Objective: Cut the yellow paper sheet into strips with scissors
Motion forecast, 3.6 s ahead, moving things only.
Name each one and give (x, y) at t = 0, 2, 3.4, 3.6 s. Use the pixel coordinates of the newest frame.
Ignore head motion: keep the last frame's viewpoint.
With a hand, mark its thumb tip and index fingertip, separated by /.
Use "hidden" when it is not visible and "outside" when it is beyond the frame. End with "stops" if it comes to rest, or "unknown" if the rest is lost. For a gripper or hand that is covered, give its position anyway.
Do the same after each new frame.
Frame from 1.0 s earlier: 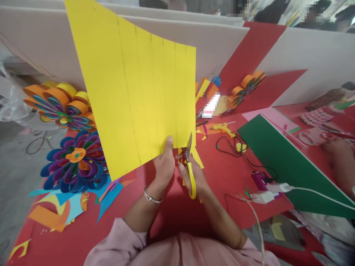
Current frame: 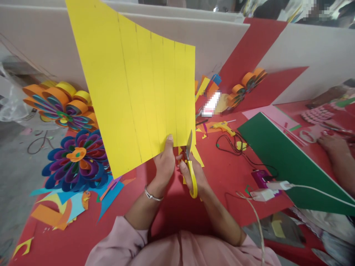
right hand: (178, 162)/(178, 151) (182, 159)/(177, 149) (180, 159)/(183, 146) (181, 159)/(194, 139)

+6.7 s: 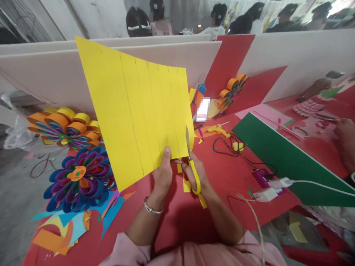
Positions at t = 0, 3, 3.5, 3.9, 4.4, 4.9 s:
yellow lined paper sheet: (141, 114) (145, 122) (148, 133) (150, 128) stops
left hand: (168, 145)/(171, 147) (171, 156)/(170, 155) (170, 158)/(165, 152) (170, 160)/(176, 169) stops

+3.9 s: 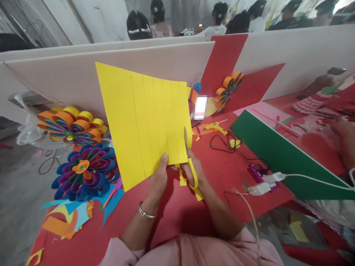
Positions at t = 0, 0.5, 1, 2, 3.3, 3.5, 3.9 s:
left hand: (165, 153)/(171, 162) (165, 152)/(172, 161) (165, 153)/(172, 163) (165, 154)/(170, 161) (170, 157)/(176, 169) stops

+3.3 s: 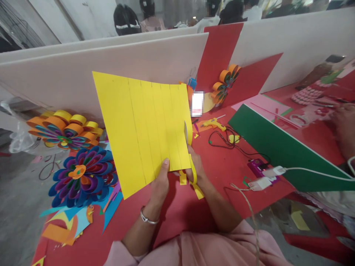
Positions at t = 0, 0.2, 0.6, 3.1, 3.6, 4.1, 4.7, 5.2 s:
yellow lined paper sheet: (146, 131) (146, 131) (146, 130) (156, 138) (157, 139) (159, 143) (160, 147) (164, 147)
yellow-handled scissors: (189, 151) (189, 151) (189, 151) (193, 143) stops
left hand: (167, 158)/(174, 169) (167, 158)/(174, 170) (168, 158)/(175, 169) (173, 163)/(181, 177) (174, 164)/(182, 180) (175, 167)/(183, 184) (176, 169)/(185, 186) (176, 170)/(185, 187)
right hand: (180, 158)/(179, 152) (180, 159)/(179, 152) (180, 159)/(178, 151) (183, 149)/(183, 146) (184, 149)/(183, 146) (185, 147)/(184, 144) stops

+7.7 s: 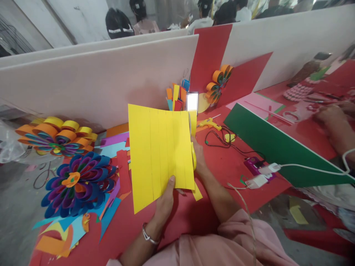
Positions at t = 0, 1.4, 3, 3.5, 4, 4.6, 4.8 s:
yellow lined paper sheet: (161, 154) (161, 154) (138, 140) (144, 139) (149, 139) stops
yellow-handled scissors: (192, 144) (194, 143) hidden (186, 140) (182, 142) stops
left hand: (174, 176)/(182, 194) (173, 175)/(181, 192) (158, 154)/(165, 163) unknown

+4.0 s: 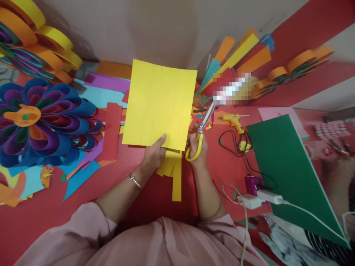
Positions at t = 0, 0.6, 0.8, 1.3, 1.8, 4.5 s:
yellow lined paper sheet: (159, 107) (158, 106) (157, 106) (165, 110) (155, 100) hidden
yellow-handled scissors: (200, 131) (201, 132) (200, 132) (194, 135) (201, 135) (188, 160)
right hand: (192, 133)/(193, 124) (190, 134)/(196, 126) (188, 136)/(194, 127) (185, 138)/(190, 130) (189, 135)/(196, 130) (176, 167)/(172, 153)

